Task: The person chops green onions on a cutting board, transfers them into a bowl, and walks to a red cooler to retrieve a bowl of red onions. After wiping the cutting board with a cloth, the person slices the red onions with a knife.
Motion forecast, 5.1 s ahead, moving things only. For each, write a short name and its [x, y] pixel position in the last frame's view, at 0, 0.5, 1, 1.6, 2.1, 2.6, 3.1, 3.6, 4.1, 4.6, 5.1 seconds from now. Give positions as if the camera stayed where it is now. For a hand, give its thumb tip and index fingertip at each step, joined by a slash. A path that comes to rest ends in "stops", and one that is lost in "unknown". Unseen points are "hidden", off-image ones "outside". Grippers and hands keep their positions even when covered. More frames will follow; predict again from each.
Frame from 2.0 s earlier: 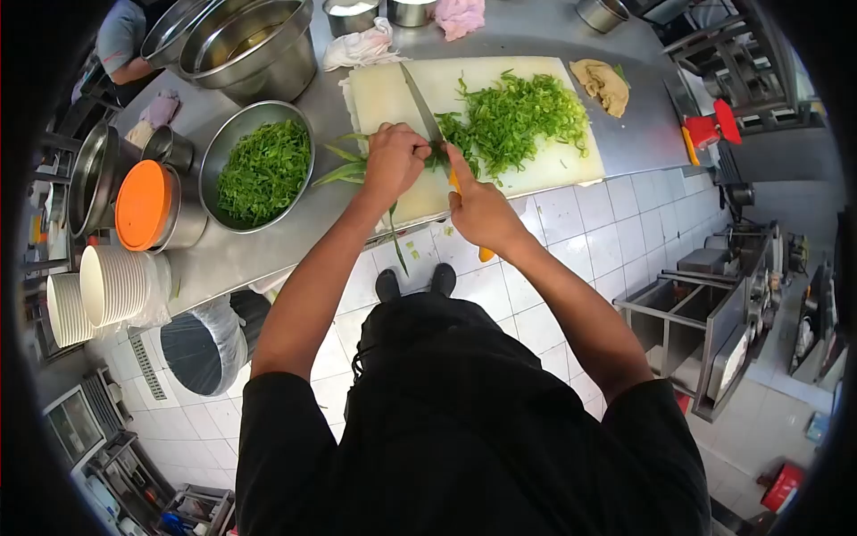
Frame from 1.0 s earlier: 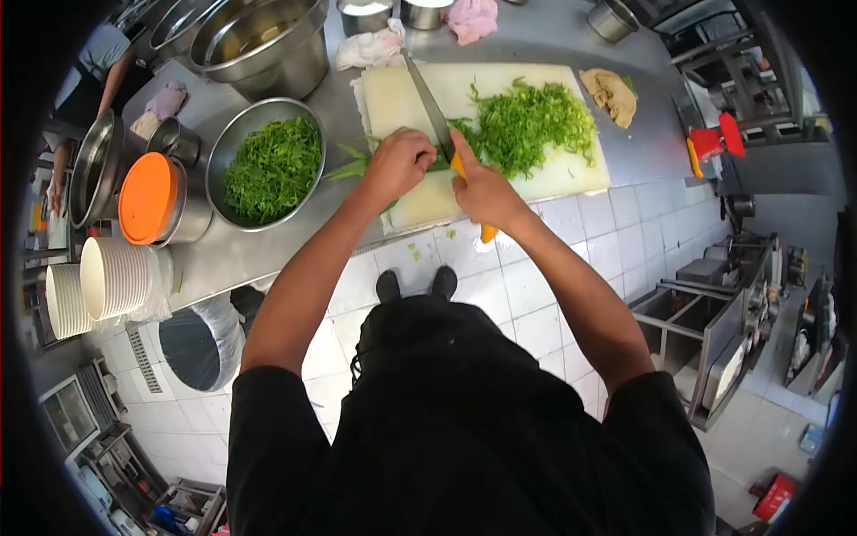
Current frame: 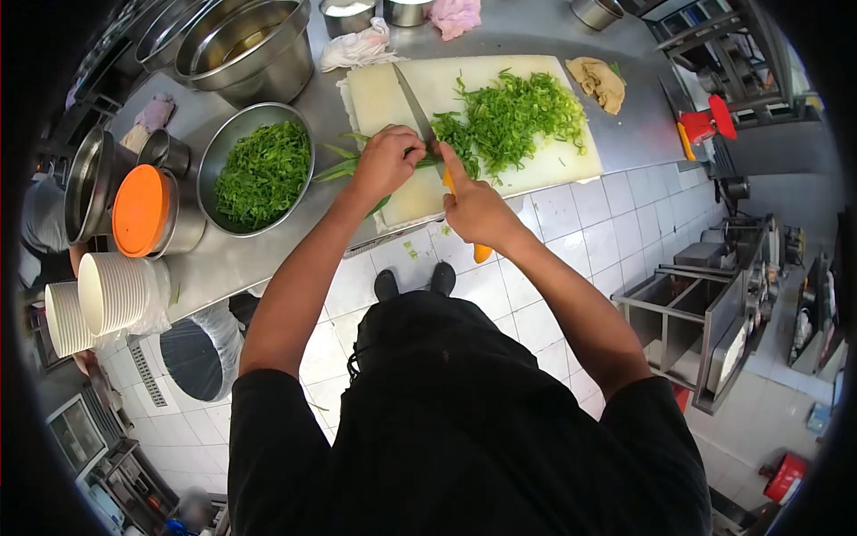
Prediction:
orange-handled knife: [437, 153] [431, 144] [431, 142] [424, 145] [424, 149] [423, 147] [422, 145] [435, 156] [480, 148] [466, 157] [462, 151]
bunch of green onion stalks: [379, 161] [376, 161] [375, 163] [372, 161] [373, 162] [370, 162] [369, 161] [369, 166] [407, 154] stops
left hand: [420, 153]/[420, 147] [411, 159]/[415, 152] [409, 152]/[413, 147] [409, 154]/[412, 148] [412, 159]/[413, 151] [406, 159]/[410, 153] [406, 158]/[410, 152] [407, 167]/[412, 158] [447, 155]/[452, 149] [447, 158]/[451, 149] [435, 161]/[438, 151]
right hand: [450, 198]/[448, 144] [445, 192]/[443, 139] [446, 190]/[445, 137] [436, 190]/[434, 136] [442, 199]/[437, 143] [437, 189]/[434, 133] [436, 186]/[434, 132] [452, 193]/[450, 144] [492, 180]/[487, 130] [473, 198]/[477, 146] [473, 199]/[473, 145]

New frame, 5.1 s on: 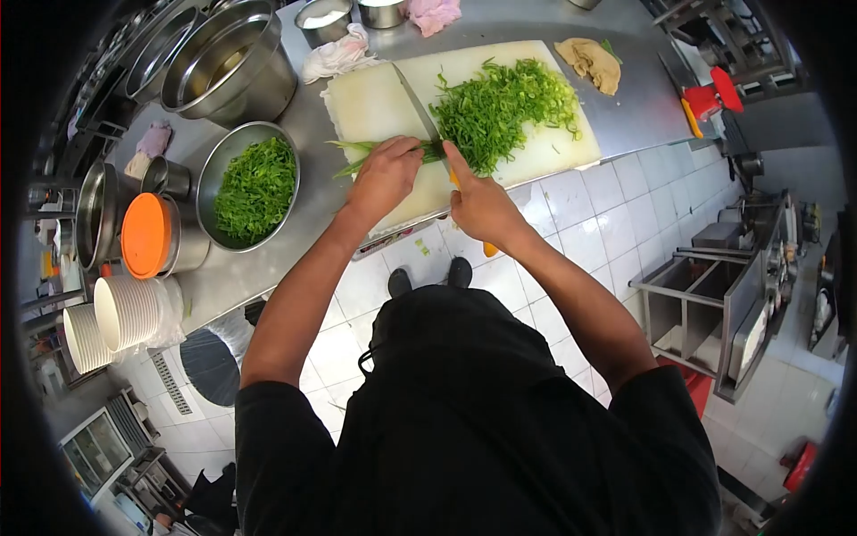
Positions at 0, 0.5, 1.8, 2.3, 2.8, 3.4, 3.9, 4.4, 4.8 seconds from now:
orange-handled knife: [442, 150] [437, 142] [429, 146] [427, 140] [423, 145] [420, 146] [421, 147] [417, 149] [413, 153]
left hand: [417, 162]/[420, 152] [415, 161]/[419, 153] [416, 163]/[419, 152] [403, 162]/[409, 154] [399, 162]/[408, 152] [403, 163]/[407, 156] [395, 162]/[405, 153] [393, 160]/[401, 155] [390, 159]/[394, 150]
right hand: [457, 197]/[452, 143] [453, 184]/[448, 131] [444, 189]/[438, 134] [445, 186]/[439, 132] [442, 187]/[433, 132] [434, 188]/[428, 132] [435, 192]/[432, 135] [430, 192]/[426, 135] [428, 202]/[424, 142]

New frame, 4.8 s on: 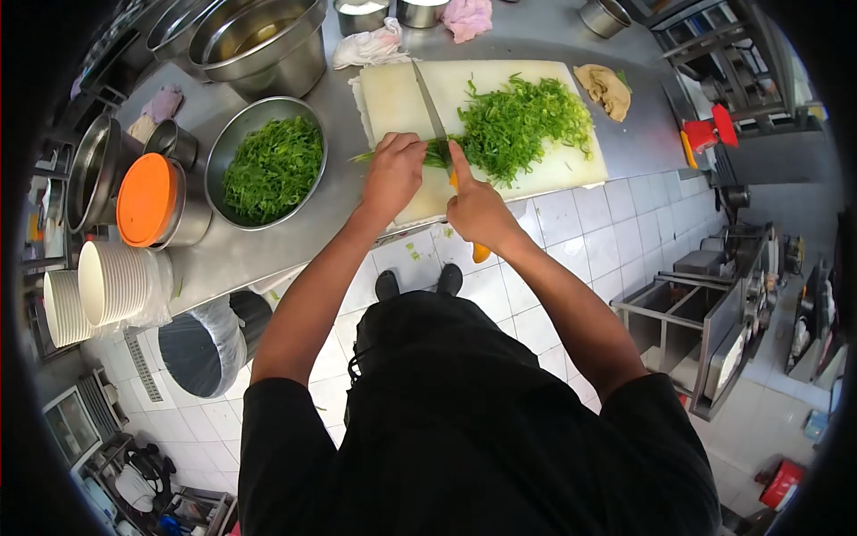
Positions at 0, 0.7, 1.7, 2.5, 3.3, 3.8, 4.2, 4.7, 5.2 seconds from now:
orange-handled knife: [446, 151] [448, 143] [441, 152] [456, 136] [461, 165] [455, 166] [451, 161] [460, 164] [443, 134]
left hand: [420, 155]/[426, 146] [421, 153]/[427, 149] [422, 164]/[427, 151] [430, 168]/[436, 163] [430, 163]/[435, 157] [429, 158]/[430, 156] [430, 170]/[432, 163] [425, 153]/[427, 152] [427, 166]/[427, 159]
right hand: [456, 202]/[458, 143] [462, 186]/[458, 130] [454, 201]/[451, 143] [469, 180]/[466, 127] [479, 209]/[473, 151] [469, 211]/[467, 153] [467, 216]/[466, 159] [474, 210]/[471, 153] [454, 168]/[451, 116]

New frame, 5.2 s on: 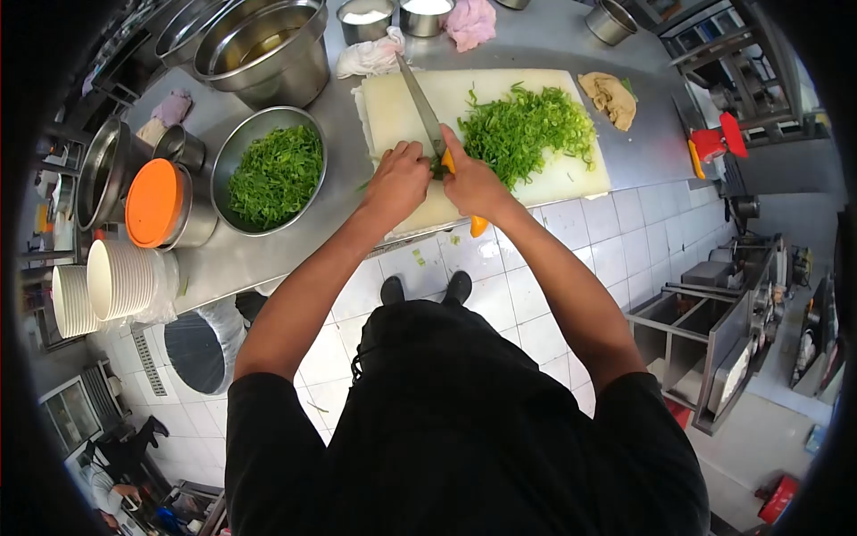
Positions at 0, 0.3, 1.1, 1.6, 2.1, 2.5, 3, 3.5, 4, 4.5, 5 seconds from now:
orange-handled knife: [441, 145] [451, 142] [458, 175] [454, 163] [486, 171] [498, 175] [600, 208] [611, 132] [603, 125] stops
bunch of green onion stalks: [404, 169] [412, 183] [389, 207] [180, 363] hidden hidden hidden hidden hidden hidden hidden
left hand: [425, 176]/[424, 170] [416, 193]/[420, 186] [383, 215]/[388, 201] [179, 366]/[167, 367] [147, 343]/[138, 338] [464, 237]/[523, 196] [453, 171]/[478, 134] [465, 129]/[453, 140] [281, 219]/[282, 233] [355, 401]/[355, 396] [251, 302]/[250, 300]
right hand: [451, 179]/[449, 127] [462, 177]/[456, 127] [468, 216]/[464, 163] [458, 216]/[453, 161] [498, 228]/[497, 186] [538, 238]/[543, 214] [654, 261]/[650, 239] [630, 168]/[636, 154] [604, 140]/[618, 120] [600, 308]/[605, 280] [616, 247]/[620, 219]

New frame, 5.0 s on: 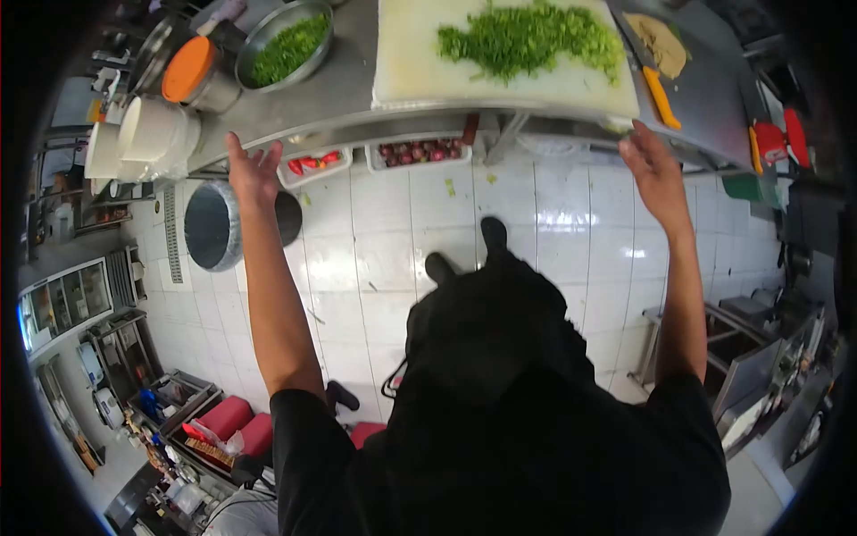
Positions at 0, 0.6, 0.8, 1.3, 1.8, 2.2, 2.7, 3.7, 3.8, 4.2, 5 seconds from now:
pile of chopped green onions: [529, 40] [529, 40] [529, 40] [524, 39] [530, 37] [529, 33] [512, 41] [495, 58] [496, 74] [474, 55] [484, 200]
steel bowl of chopped greens: [285, 46] [287, 48] [272, 90] [485, 223] [576, 155] [570, 155] [568, 155] [525, 152] [522, 154] [503, 161] [487, 198]
left hand: [230, 133]/[241, 147] [280, 82]/[283, 78] [265, 144]/[267, 132] [459, 277]/[454, 262] [552, 194]/[550, 183] [552, 202]/[543, 186] [553, 204]/[544, 189] [517, 205]/[510, 193] [515, 205]/[507, 193] [494, 214]/[487, 201] [475, 255]/[470, 236]
right hand: [623, 145]/[635, 124] [627, 65]/[641, 50] [616, 42]/[631, 27] [578, 26]/outside [596, 82]/[594, 58] [588, 31]/[598, 13] [569, 72]/[558, 45] [531, 83]/[515, 55] [541, 120]/[526, 89] [477, 1]/outside [475, 172]/[467, 166]

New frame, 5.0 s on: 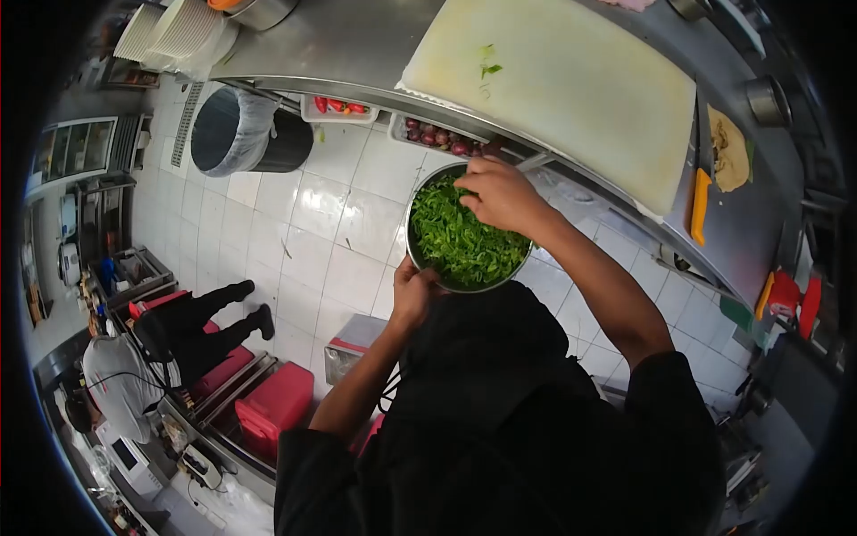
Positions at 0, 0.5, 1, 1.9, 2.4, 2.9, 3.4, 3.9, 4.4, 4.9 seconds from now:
orange-handled knife: [703, 161] [703, 161] [703, 161] [703, 161] [703, 161] [707, 160] [610, 108] [600, 109] [595, 92] [588, 102]
pile of chopped green onions: [469, 225] [478, 222] [556, 135] [349, 27] stops
steel bowl of chopped greens: [470, 228] [477, 224] [545, 147] [347, 29] [348, 21] stops
single green onion leaf: [750, 158] [750, 158] [750, 158] [757, 133] [599, 104] [580, 100] [554, 101] [550, 100] [545, 101] [542, 100]
left hand: [435, 275]/[439, 254] [428, 286]/[430, 260] [472, 212]/[479, 179] [327, 71]/[332, 61] [489, 95]/[488, 82] [596, 113]/[614, 107] [559, 126]/[581, 109] [559, 124]/[574, 110] [556, 126]/[574, 114] [557, 123]/[568, 110]
right hand: [468, 199]/[463, 189] [572, 173]/[585, 131] [552, 180]/[589, 126] [765, 142]/[765, 138] [626, 141]/[634, 115] [703, 192]/[718, 171] [624, 134]/[630, 101] [599, 136]/[615, 95] [596, 115]/[613, 74] [589, 131]/[607, 89]

